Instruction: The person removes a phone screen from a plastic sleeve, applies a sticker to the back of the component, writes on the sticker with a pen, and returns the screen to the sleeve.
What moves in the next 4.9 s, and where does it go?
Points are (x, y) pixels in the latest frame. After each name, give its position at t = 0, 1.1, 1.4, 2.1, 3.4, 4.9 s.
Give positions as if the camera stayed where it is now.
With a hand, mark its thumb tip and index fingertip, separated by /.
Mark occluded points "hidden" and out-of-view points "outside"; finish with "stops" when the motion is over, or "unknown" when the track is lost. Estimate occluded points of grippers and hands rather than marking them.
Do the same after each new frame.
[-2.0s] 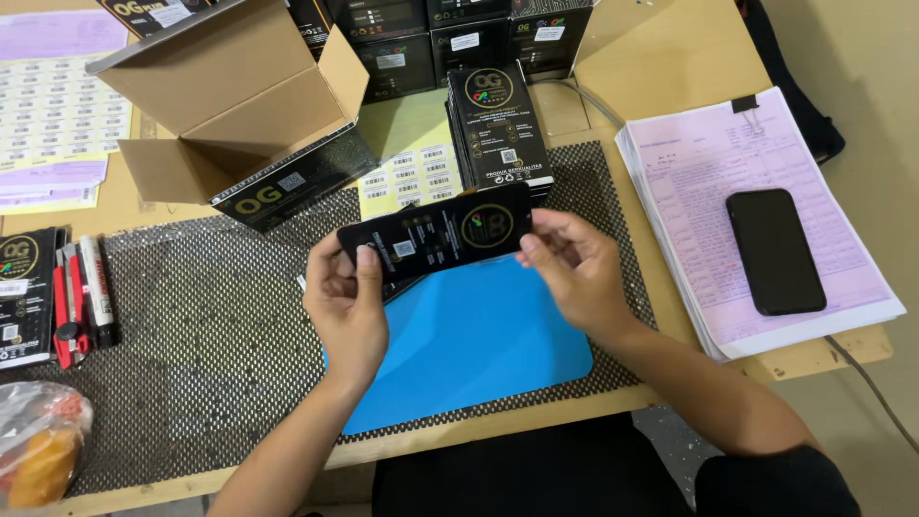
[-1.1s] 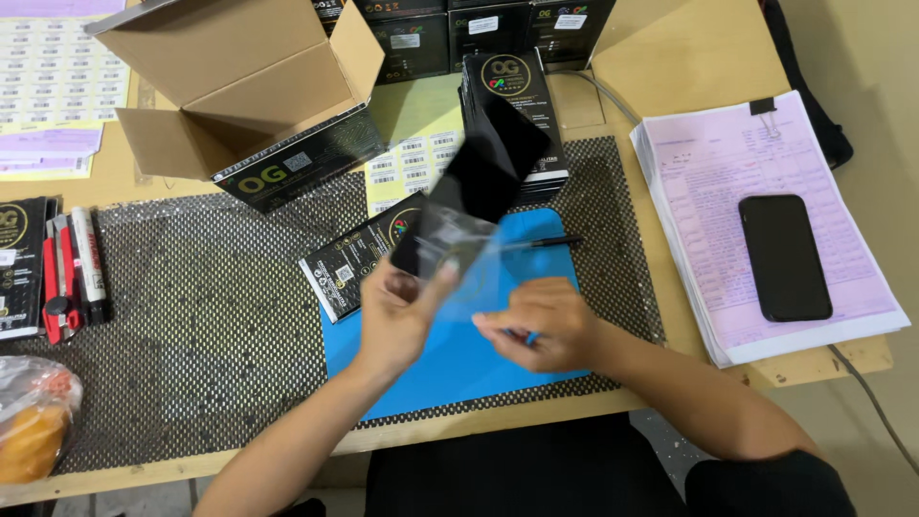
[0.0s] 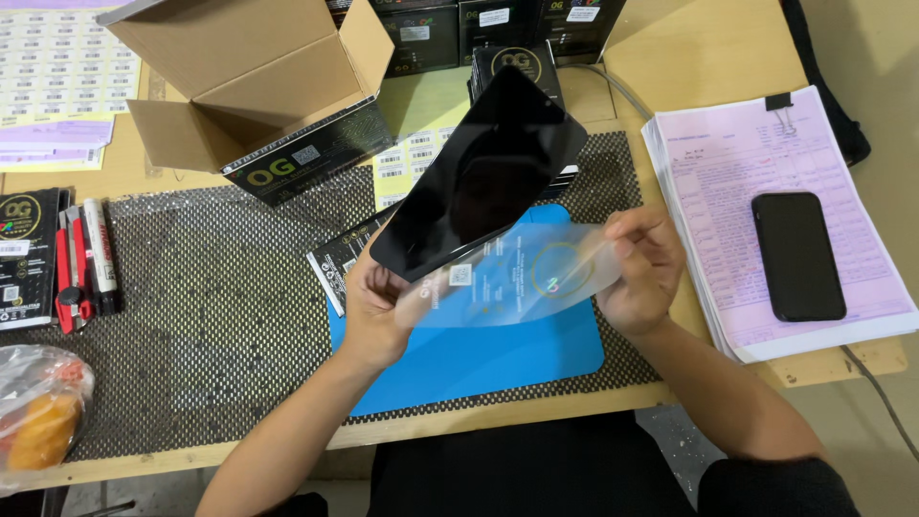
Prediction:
phone screen with orange flex cable: (478, 175) (456, 168) (467, 171) (512, 268) (493, 204) (500, 205)
clear printed protective film: (510, 276) (473, 300) (506, 260) (522, 254) (514, 229) (503, 210)
left hand: (449, 281)/(427, 220) (430, 275)/(405, 227) (445, 262)/(413, 195) (451, 276)/(467, 244) (459, 264)/(453, 214) (454, 260)/(446, 214)
right hand: (621, 235)/(614, 238) (567, 308)/(556, 311) (610, 228)/(604, 227) (605, 201)/(597, 203) (604, 234)/(607, 234) (652, 177)/(644, 177)

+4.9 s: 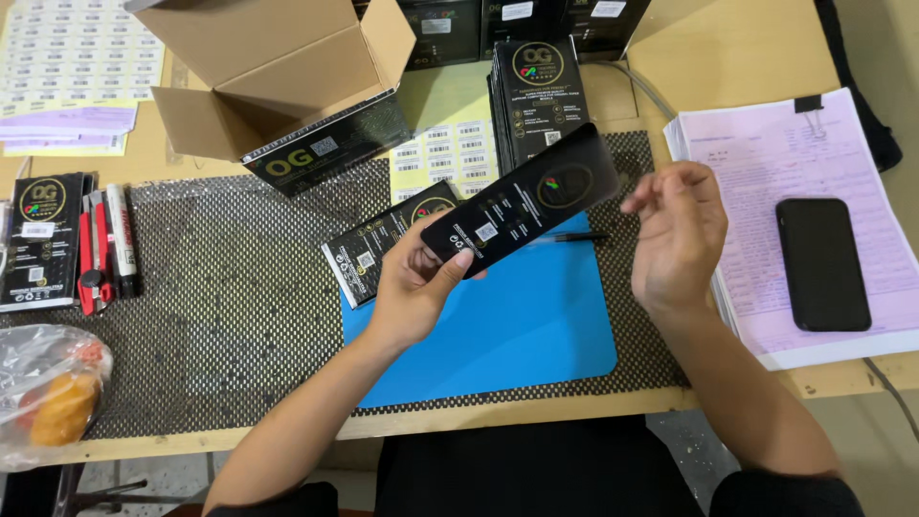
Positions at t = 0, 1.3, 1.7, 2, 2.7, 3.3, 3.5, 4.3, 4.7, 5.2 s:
phone screen with orange flex cable: (517, 201) (514, 201) (537, 217) (528, 239) (524, 247) (548, 308) (552, 328) (461, 210) (498, 196) (508, 186)
clear printed protective film: (520, 205) (514, 201) (537, 217) (528, 239) (524, 247) (548, 308) (552, 328) hidden hidden hidden
left hand: (469, 255)/(462, 208) (456, 264)/(449, 218) (491, 285)/(478, 244) (499, 275)/(479, 224) (510, 297)/(502, 262) (517, 343)/(529, 339) (519, 362)/(552, 312) (479, 278)/(470, 230) (512, 308)/(517, 303) (484, 302)/(497, 329)
right hand: (674, 176)/(666, 177) (571, 242)/(583, 158) (552, 235)/(545, 203) (534, 249)/(532, 233) (534, 263)/(533, 252) (563, 279)/(529, 235) (584, 295)/(560, 274) (529, 271)/(520, 294) (550, 288)/(530, 280) (552, 278)/(535, 282)

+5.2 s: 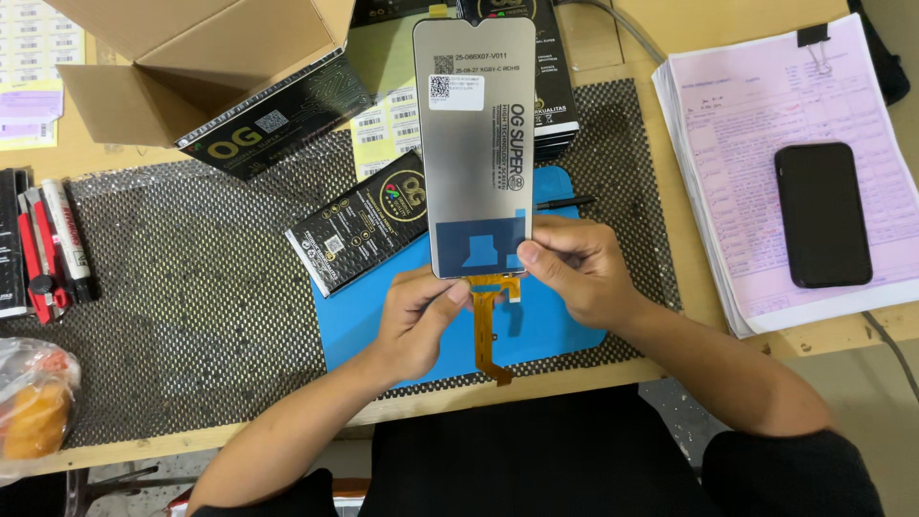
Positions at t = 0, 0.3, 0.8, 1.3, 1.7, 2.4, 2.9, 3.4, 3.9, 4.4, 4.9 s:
phone screen with orange flex cable: (477, 152) (477, 155) (482, 155) (558, 83) (606, 68) (520, 110) (527, 106) (460, 160) (272, 138) (313, 151) (324, 152)
left hand: (458, 284)/(475, 311) (484, 291)/(493, 292) (494, 288)/(492, 264) (512, 301)/(522, 277) (526, 329)/(511, 275) (499, 323)/(507, 318) (484, 349)/(484, 311) (419, 228)/(419, 203) (257, 204)/(254, 188) (290, 212)/(288, 198) (298, 211)/(298, 196)
right hand: (532, 251)/(515, 256) (525, 257)/(508, 258) (503, 254)/(483, 238) (565, 208)/(544, 208) (608, 164)/(580, 179) (536, 206)/(519, 220) (544, 208)/(521, 208) (499, 249)/(486, 259) (434, 210)/(428, 195) (422, 137)/(414, 136) (412, 136)/(415, 135)

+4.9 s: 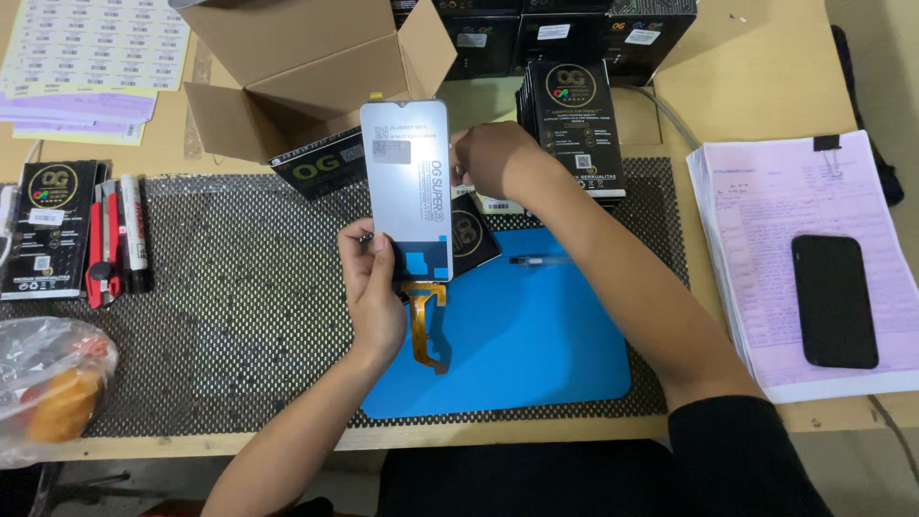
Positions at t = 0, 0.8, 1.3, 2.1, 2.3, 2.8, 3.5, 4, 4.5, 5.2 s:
phone screen with orange flex cable: (408, 191) (423, 201) (516, 261) (541, 290) (534, 280) (495, 310) (525, 317) (526, 345) (520, 352) (520, 351)
small white barcode sticker: hidden hidden (546, 300) (537, 279) (527, 277) (487, 297) (514, 309) (507, 342) (498, 349) (498, 348)
clear and black pen: (546, 260) (546, 260) (546, 260) (546, 260) (546, 260) (546, 260) (624, 279) (598, 313) (572, 319) (570, 318)
left hand: (376, 239)/(377, 226) (391, 246)/(391, 235) (498, 307)/(491, 271) (529, 343)/(525, 308) (517, 333)/(507, 304) (459, 274)/(495, 277) (500, 294)/(507, 290) (484, 314)/(477, 290) (475, 317)/(463, 270) (473, 318)/(467, 286)
right hand: (467, 183)/(469, 183) (486, 208)/(493, 183) (548, 292)/(542, 298) (546, 282)/(558, 229) (550, 277)/(573, 219) (571, 277)/(573, 243) (589, 276)/(583, 271) (530, 326)/(539, 315) (516, 324)/(537, 333) (513, 319)/(537, 332)

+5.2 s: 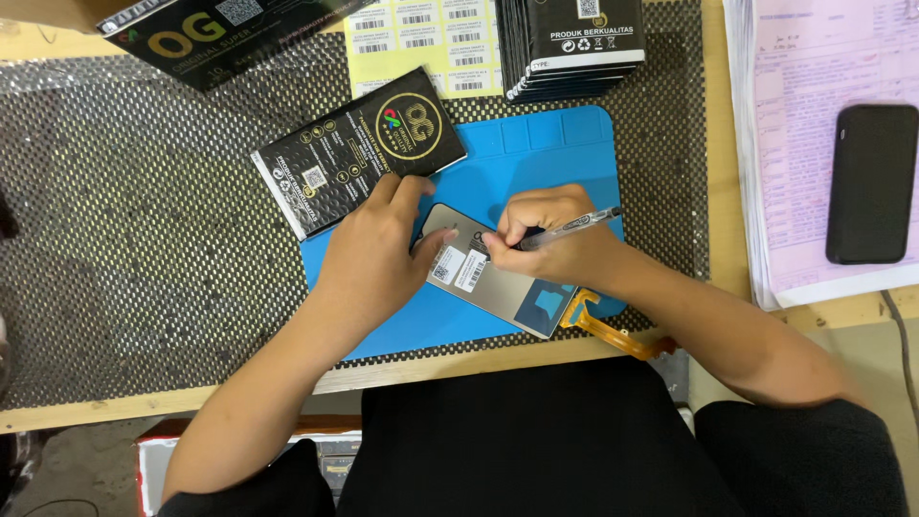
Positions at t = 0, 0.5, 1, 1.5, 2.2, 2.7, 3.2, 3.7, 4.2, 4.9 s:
phone screen with orange flex cable: (498, 271) (498, 272) (496, 272) (498, 273) (511, 241) (620, 71) (589, 79) (444, 188) hidden hidden
black OG plastic sleeve: (359, 152) (359, 152) (359, 152) (359, 152) (359, 152) (396, 169) (422, 208) (417, 192) outside outside
small white barcode sticker: (471, 270) (472, 270) (470, 270) (472, 269) (489, 241) (637, 38) (607, 64) hidden hidden hidden
clear and black pen: (560, 231) (564, 229) (562, 232) (543, 178) (574, 239) (609, 309) stops
black OG plastic sleeve: (584, 17) (584, 17) (584, 17) (584, 17) (584, 17) (584, 17) (584, 17) (584, 17) (584, 17) outside
left hand: (439, 235)/(426, 195) (439, 233)/(428, 196) (441, 234)/(428, 196) (461, 300)/(449, 213) (473, 263)/(452, 154) (469, 223)/(392, 87) (505, 236)/(411, 127) (505, 249)/(419, 107) outside (354, 60)/(333, 14)
right hand: (488, 233)/(518, 247) (490, 232)/(519, 242) (490, 230)/(519, 244) (527, 201)/(554, 201) (525, 226)/(506, 206) (658, 107)/outside (611, 133)/(749, 50) (510, 199)/(515, 165) (636, 84)/(665, 25) (717, 46)/(724, 37)

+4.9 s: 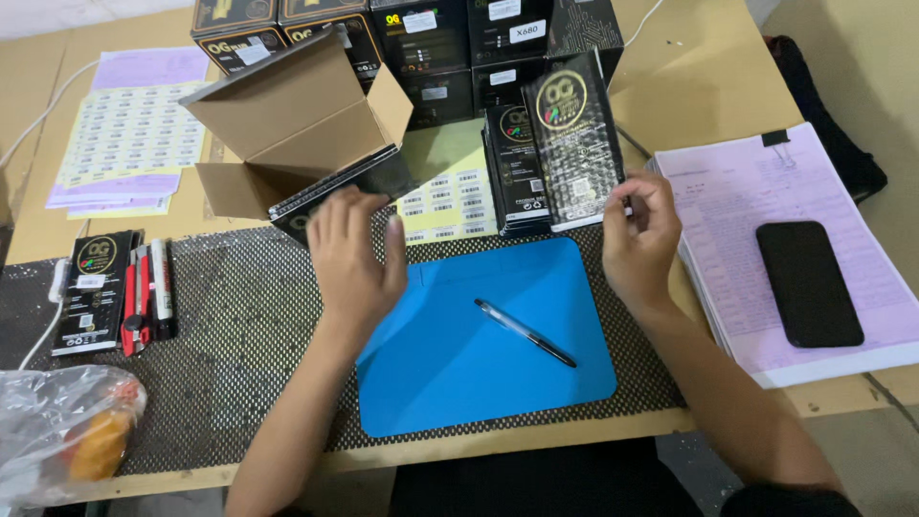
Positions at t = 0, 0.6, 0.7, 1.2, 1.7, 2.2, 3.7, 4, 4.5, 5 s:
black OG plastic sleeve: (574, 141) (464, 274) (460, 277) (444, 276) (401, 279) stops
phone screen with orange flex cable: hidden hidden hidden (516, 244) (537, 286) (475, 237) (506, 218) (506, 219) (515, 217) (617, 157)
left hand: (398, 221)/(389, 201) (495, 317)/(451, 238) (482, 306)/(456, 243) (454, 312)/(440, 250) (495, 314)/(500, 292) (460, 295)/(467, 289) (495, 330)/(509, 342) (501, 336)/(506, 329) (515, 331)/(518, 324) (505, 329)/(532, 330)
right hand: (615, 200)/(616, 195) (521, 322)/(513, 276) (538, 292)/(508, 271) (543, 227)/(538, 266) (600, 222)/(596, 275) (512, 298)/(492, 279) (526, 315)/(516, 292) (520, 313)/(512, 295) (525, 312)/(518, 286) (612, 228)/(609, 203)

